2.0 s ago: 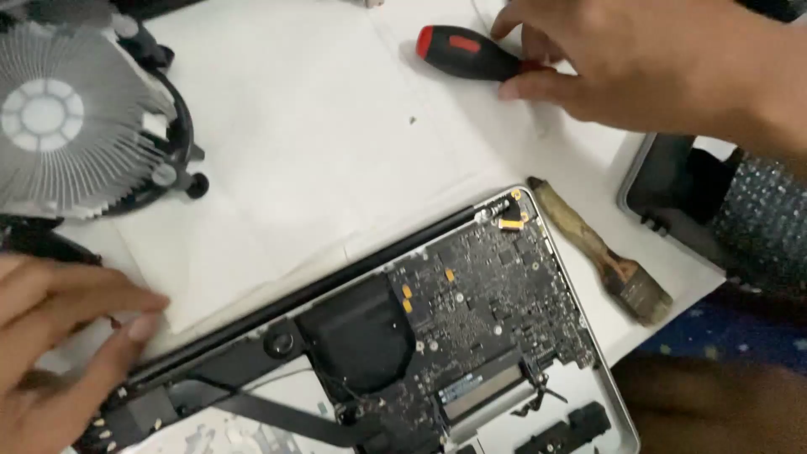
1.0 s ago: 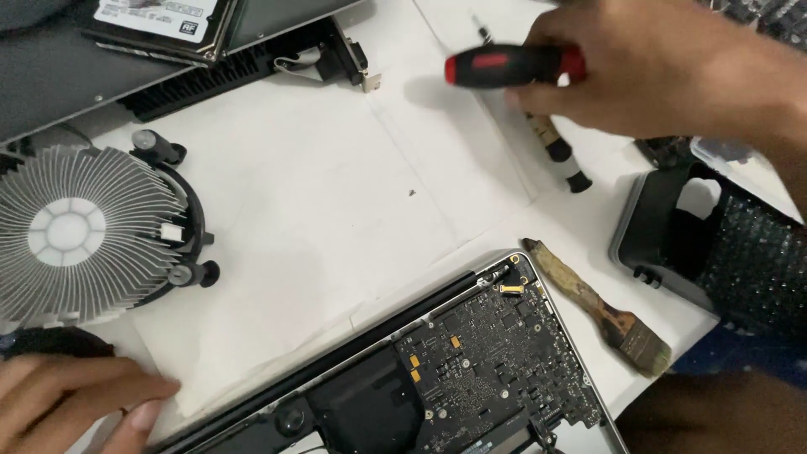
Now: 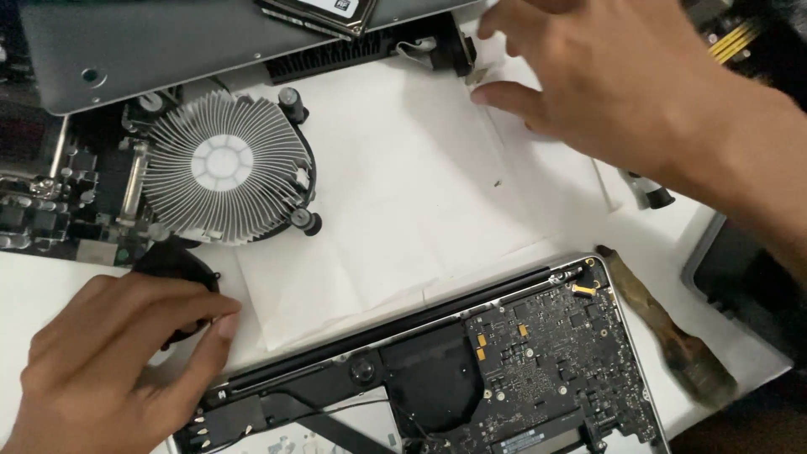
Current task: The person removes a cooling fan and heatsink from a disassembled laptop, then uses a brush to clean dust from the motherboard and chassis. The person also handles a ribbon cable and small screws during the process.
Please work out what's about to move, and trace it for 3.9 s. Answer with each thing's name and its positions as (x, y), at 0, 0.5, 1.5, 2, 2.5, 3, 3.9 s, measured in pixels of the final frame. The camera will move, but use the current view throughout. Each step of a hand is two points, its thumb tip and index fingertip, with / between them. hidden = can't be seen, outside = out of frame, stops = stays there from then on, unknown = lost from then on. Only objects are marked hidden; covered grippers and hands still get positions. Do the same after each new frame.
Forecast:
red and black screwdriver: (658, 137) (632, 207) stops
black CPU cooler fan with push pins: (306, 164) (306, 164) (306, 164) (306, 164) (306, 164) (306, 164) (229, 222)
left hand: (229, 313)/(223, 306) (236, 321)/(231, 312) (236, 317)/(232, 312) (235, 312)/(233, 307) (155, 304)/(182, 289) outside (101, 308)/(89, 283)
right hand: (493, 96)/(503, 40) (484, 84)/(498, 52) (526, 35)/(534, 47) unknown

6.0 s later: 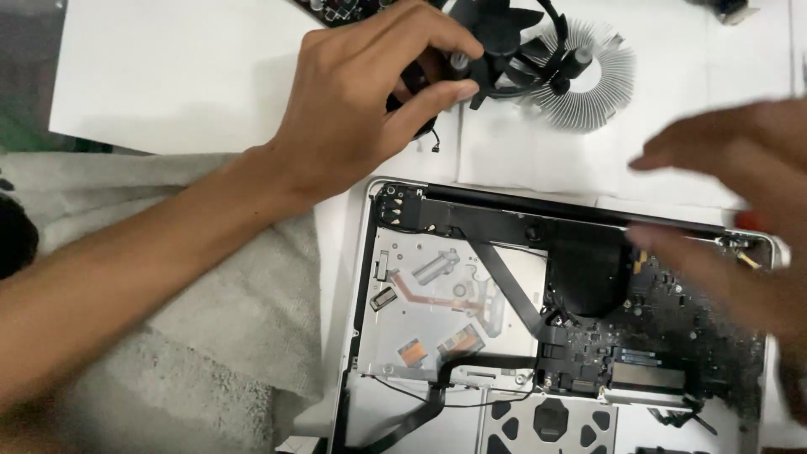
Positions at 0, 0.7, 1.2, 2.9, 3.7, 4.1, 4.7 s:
red and black screwdriver: (752, 221) (752, 221) (777, 200) (800, 169) stops
left hand: (479, 73)/(467, 54) (474, 42)/(465, 15) (467, 68)/(474, 58) (458, 76)/(455, 65) (454, 72)/(449, 63) (456, 74)/(449, 62) (453, 78)/(451, 71)
right hand: (632, 223)/(641, 140) outside/(713, 446) outside outside outside outside outside

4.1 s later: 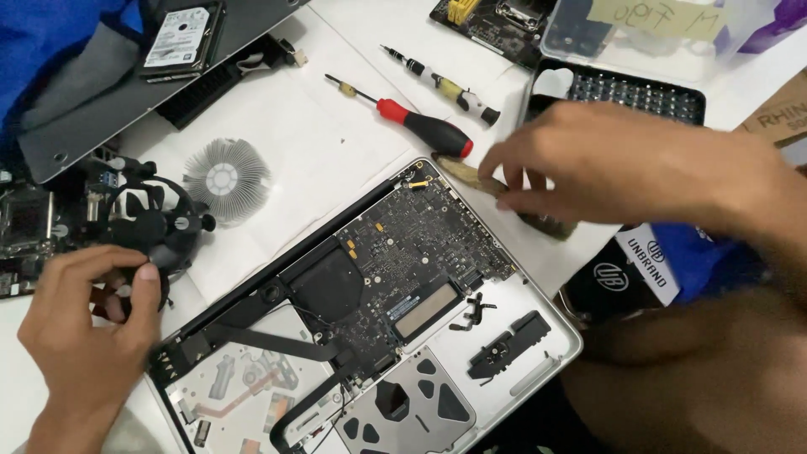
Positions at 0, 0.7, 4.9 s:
screwdriver bit case: (615, 101) (573, 117) (487, 184)
left hand: (146, 264)/(135, 262) (145, 268)/(136, 268) (82, 349)/(95, 295)
right hand: (508, 205)/(506, 200) (556, 169)/(525, 137) (438, 343)/(427, 333)

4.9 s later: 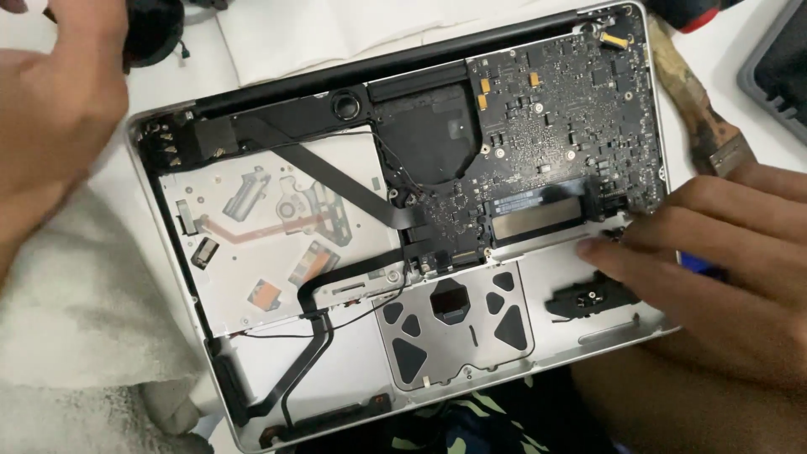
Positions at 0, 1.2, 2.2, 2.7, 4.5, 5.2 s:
thin black laptop wire: (393, 164) (393, 164) (393, 164) (393, 164) (413, 199) (397, 208)
left hand: (41, 61)/outside (436, 288)/(418, 263) (411, 255)/(427, 250) (411, 243)/(405, 260) (389, 205)/(411, 175) (377, 170)/(411, 174)
right hand: (595, 269)/(577, 250) (537, 266)/(500, 244) (497, 283)/(460, 260) (501, 290)/(466, 265) (447, 220)/(435, 189) (449, 188)/(457, 194)

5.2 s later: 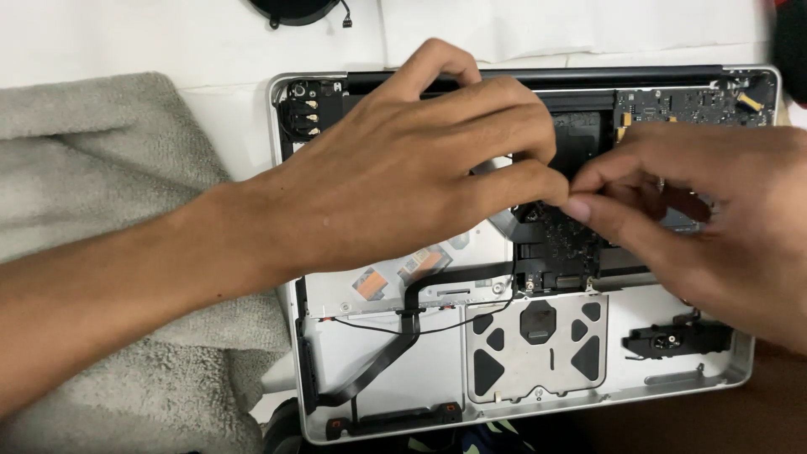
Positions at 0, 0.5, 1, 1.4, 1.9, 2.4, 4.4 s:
thin black laptop wire: (530, 212) (520, 207) (515, 206) (514, 205) (529, 193) (537, 195) (537, 172)
left hand: (502, 170)/(558, 181) (493, 146)/(584, 169) (518, 153)/(570, 162) (485, 131)/(579, 160) (518, 164)/(577, 152) (530, 183)/(528, 175) (521, 151)/(510, 149)
right hand: (566, 202)/(570, 209) (541, 215)/(534, 201) (535, 209)/(521, 179) (529, 209)/(553, 202) (537, 210)/(514, 194) (542, 215)/(525, 186) unknown

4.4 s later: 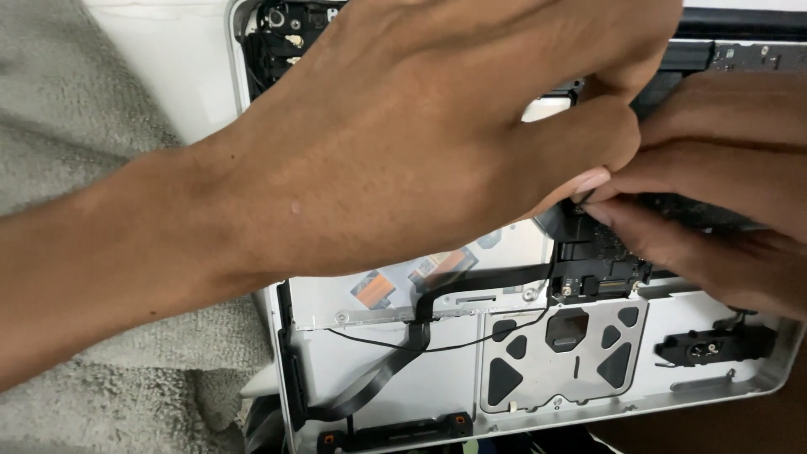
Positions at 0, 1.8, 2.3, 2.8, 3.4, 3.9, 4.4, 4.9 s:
thin black laptop wire: (583, 202) (586, 203) (559, 247) (566, 231) (563, 231) (562, 226) (564, 224) (556, 213)
left hand: (556, 161)/(549, 168) (562, 181)/(542, 175) (558, 190)/(535, 178) (571, 204)/(546, 178) (577, 186)/(542, 178) (545, 179)/(519, 178) (559, 182)/(531, 177) (554, 188)/(533, 181)

